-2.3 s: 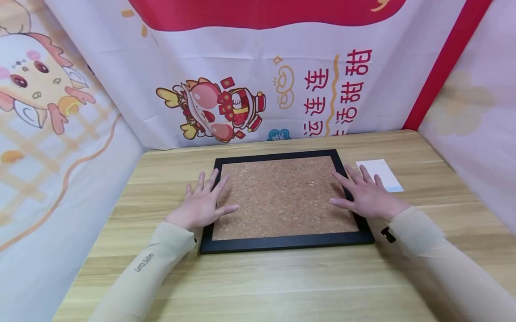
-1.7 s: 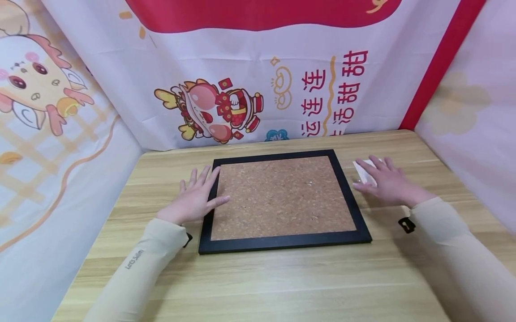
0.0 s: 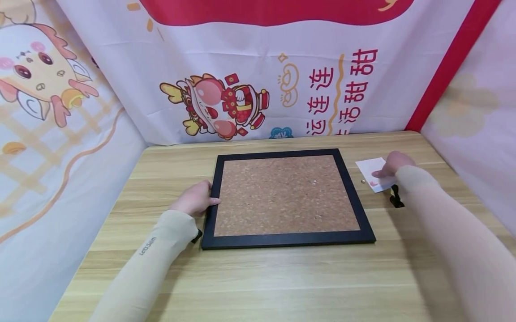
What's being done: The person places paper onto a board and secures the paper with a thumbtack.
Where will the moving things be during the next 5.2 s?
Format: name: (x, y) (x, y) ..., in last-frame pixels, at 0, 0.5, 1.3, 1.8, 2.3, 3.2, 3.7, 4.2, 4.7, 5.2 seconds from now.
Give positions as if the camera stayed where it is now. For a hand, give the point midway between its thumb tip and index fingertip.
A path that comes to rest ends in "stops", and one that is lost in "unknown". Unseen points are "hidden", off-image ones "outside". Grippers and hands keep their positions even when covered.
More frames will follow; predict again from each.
white note paper with blue strip: (377, 174) (387, 164) (345, 161) (310, 180) (291, 189) (287, 200) (284, 199) (285, 201) (287, 204) (288, 205)
left hand: (214, 196) (214, 195) (245, 178) (275, 183) (276, 190) (274, 206) (272, 207) (269, 211) (268, 201) (272, 202)
right hand: (378, 172) (392, 160) (348, 157) (316, 176) (298, 185) (300, 174) (291, 180) (290, 180) (289, 185) (292, 185)

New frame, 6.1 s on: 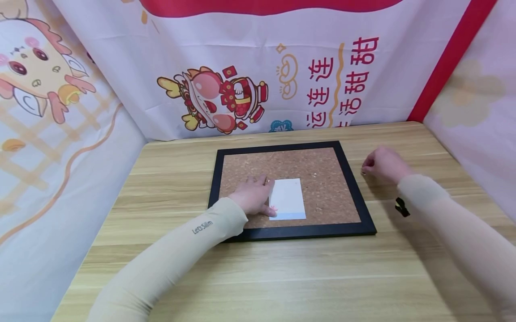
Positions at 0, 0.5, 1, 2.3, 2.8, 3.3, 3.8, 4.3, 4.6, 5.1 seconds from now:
small metal thumbtack: (363, 174) (362, 172) (365, 167) (269, 187) (264, 202) (262, 198) (267, 192) (288, 182) (289, 181) (282, 174)
right hand: (359, 171) (360, 173) (362, 168) (264, 190) (263, 203) (261, 199) (268, 192) (287, 183) (289, 181) (281, 174)

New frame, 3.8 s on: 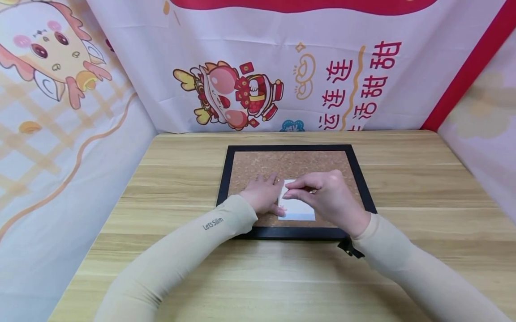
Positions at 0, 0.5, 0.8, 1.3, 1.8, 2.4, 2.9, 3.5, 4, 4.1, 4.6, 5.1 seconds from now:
small metal thumbtack: (285, 191) (303, 182) (303, 181) (296, 175) (290, 181) (287, 184) (286, 183) (287, 183) (288, 185) (287, 185) (293, 186) (293, 186)
right hand: (282, 192) (300, 184) (301, 181) (292, 174) (288, 181) (285, 182) (283, 183) (283, 183) (283, 184) (284, 184) (289, 185) (288, 185)

